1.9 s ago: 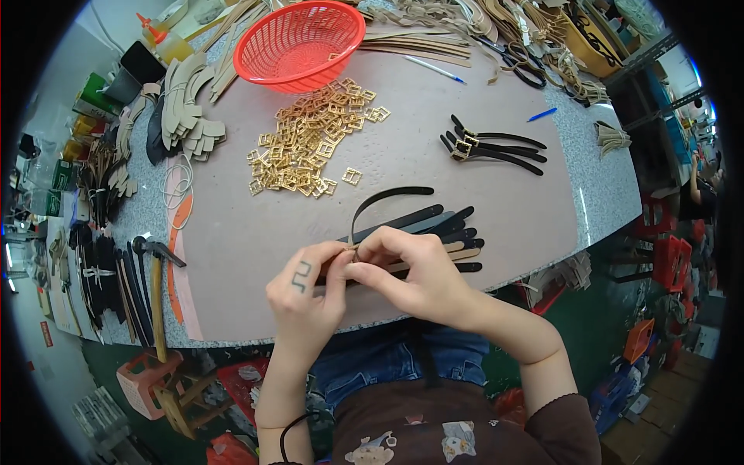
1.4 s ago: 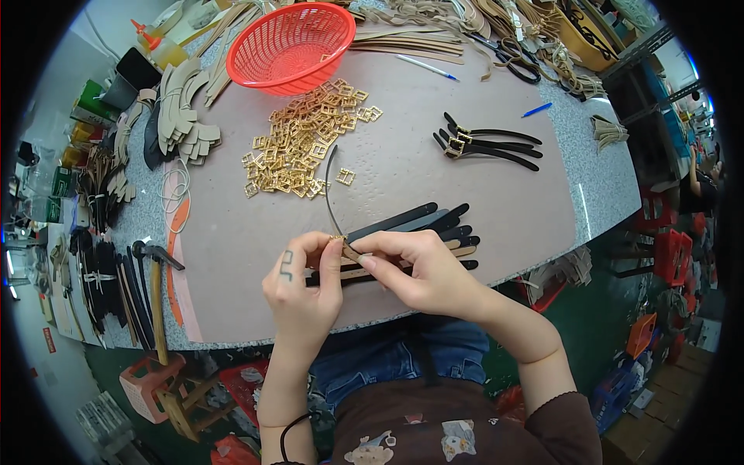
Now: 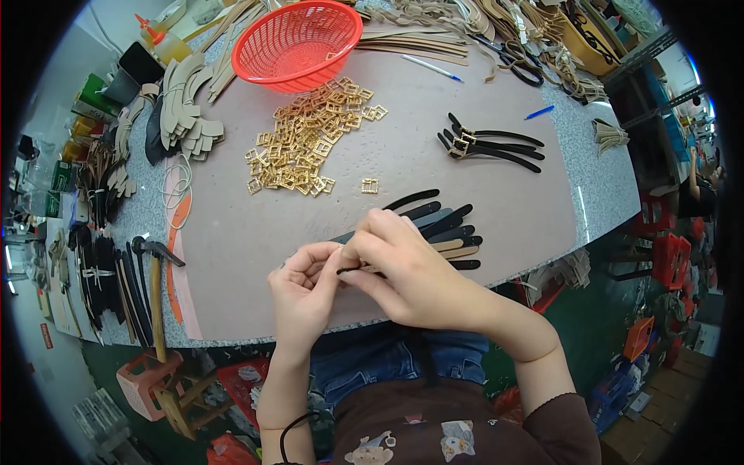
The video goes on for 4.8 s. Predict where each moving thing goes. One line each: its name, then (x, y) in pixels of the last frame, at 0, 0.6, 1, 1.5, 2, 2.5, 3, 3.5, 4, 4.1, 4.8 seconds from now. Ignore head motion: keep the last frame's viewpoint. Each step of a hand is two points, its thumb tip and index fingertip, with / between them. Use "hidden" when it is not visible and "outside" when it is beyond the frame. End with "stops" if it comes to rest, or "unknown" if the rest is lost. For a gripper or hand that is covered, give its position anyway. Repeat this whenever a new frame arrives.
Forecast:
black leather strap: (378, 215) (355, 221) (410, 255) (506, 151) (506, 157) stops
gold square buckle: hidden (358, 264) (379, 275) (459, 146) (480, 160) stops
gold square buckle: (370, 185) (370, 185) (370, 185) (370, 184) (352, 219) (326, 268) (349, 247) (345, 246) (342, 259) (340, 255) (360, 292)
black leather strap with tan back: hidden hidden hidden (389, 252) (364, 253) (369, 255) (365, 200) (320, 221) (353, 286) (371, 277) (382, 262)
left hand: (339, 258)/(344, 250) (342, 271)/(348, 261) (363, 266)/(371, 262) (359, 187)/(365, 179) (293, 252)/(295, 228) (319, 261)/(320, 239) (340, 255)/(334, 247) (336, 255)/(331, 248) (340, 269)/(342, 259) (343, 268)/(346, 257) (347, 283)/(352, 271)
right hand: (354, 266)/(349, 254) (372, 280)/(363, 266) (382, 276)/(389, 267) (466, 154)/(482, 137) (357, 256)/(351, 247) (373, 251)/(360, 248) (369, 261)/(361, 256) (372, 268)/(356, 256) (359, 285)/(344, 275) (360, 283)/(348, 272) (371, 290)/(373, 281)

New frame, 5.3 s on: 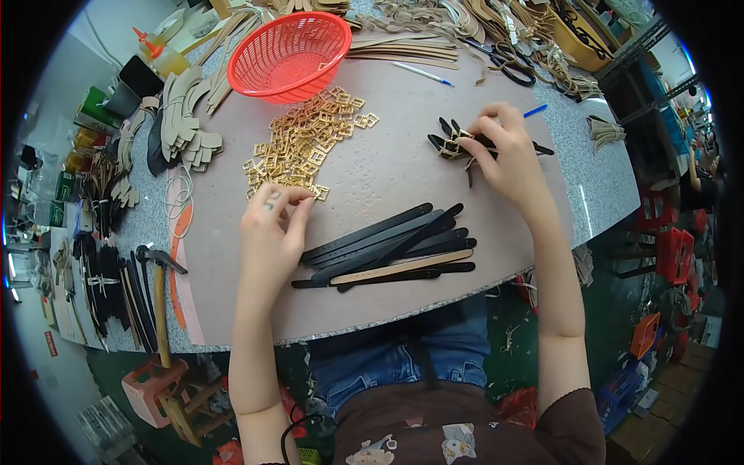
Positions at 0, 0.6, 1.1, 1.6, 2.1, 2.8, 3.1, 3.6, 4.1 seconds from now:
black leather strap with tan back: (498, 144) (482, 141) stops
gold square buckle: (298, 198) (253, 231) (306, 278) (317, 247) (321, 247) (320, 252) (330, 254) (337, 315) (441, 144)
black leather strap: (367, 231) (362, 234) (345, 257) (309, 231) (307, 226) (315, 220) (297, 229) (363, 305) (484, 138)
gold square buckle: (319, 192) (319, 192) (319, 192) (319, 192) (319, 192) (319, 192) (319, 192) (319, 192) (295, 215)
left hand: (307, 209)/(307, 202) (260, 236)/(261, 231) (296, 267)/(305, 252) (320, 259)/(319, 252) (322, 259)/(317, 250) (321, 257)/(327, 251) (325, 263)/(331, 255) (331, 301)/(338, 304) (288, 219)/(292, 212)
right hand: (462, 141)/(469, 133) (326, 246)/(322, 236) (327, 266)/(326, 260) (356, 262)/(343, 257) (358, 263)/(340, 255) (345, 267)/(336, 264) (348, 270)/(350, 260) (363, 306)/(360, 301) (473, 148)/(476, 139)

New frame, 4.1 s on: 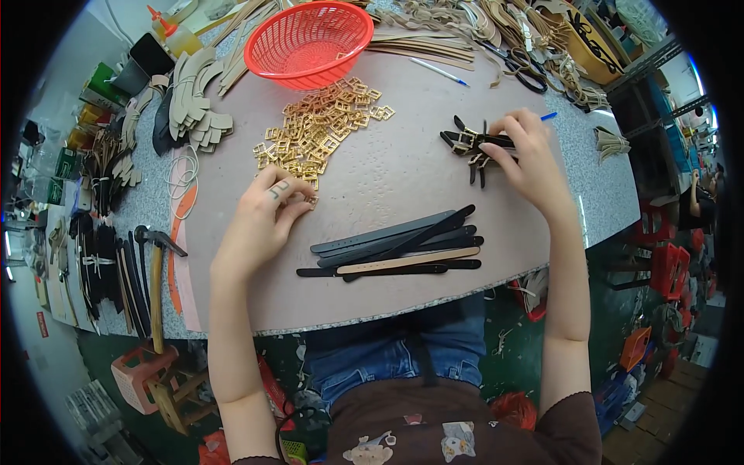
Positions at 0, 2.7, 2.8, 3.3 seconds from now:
black leather strap: (502, 142) (506, 160) stops
gold square buckle: (309, 202) hidden hidden (351, 251)
black leather strap: (384, 231) (360, 258) (359, 258) (322, 222)
left hand: (301, 206)/(306, 199) (329, 249)/(334, 240) (331, 249)/(337, 240) (336, 255)/(345, 248)
right hand: (488, 151)/(492, 142) (353, 256)/(343, 248) (349, 255)/(340, 248) (367, 258)/(354, 240)

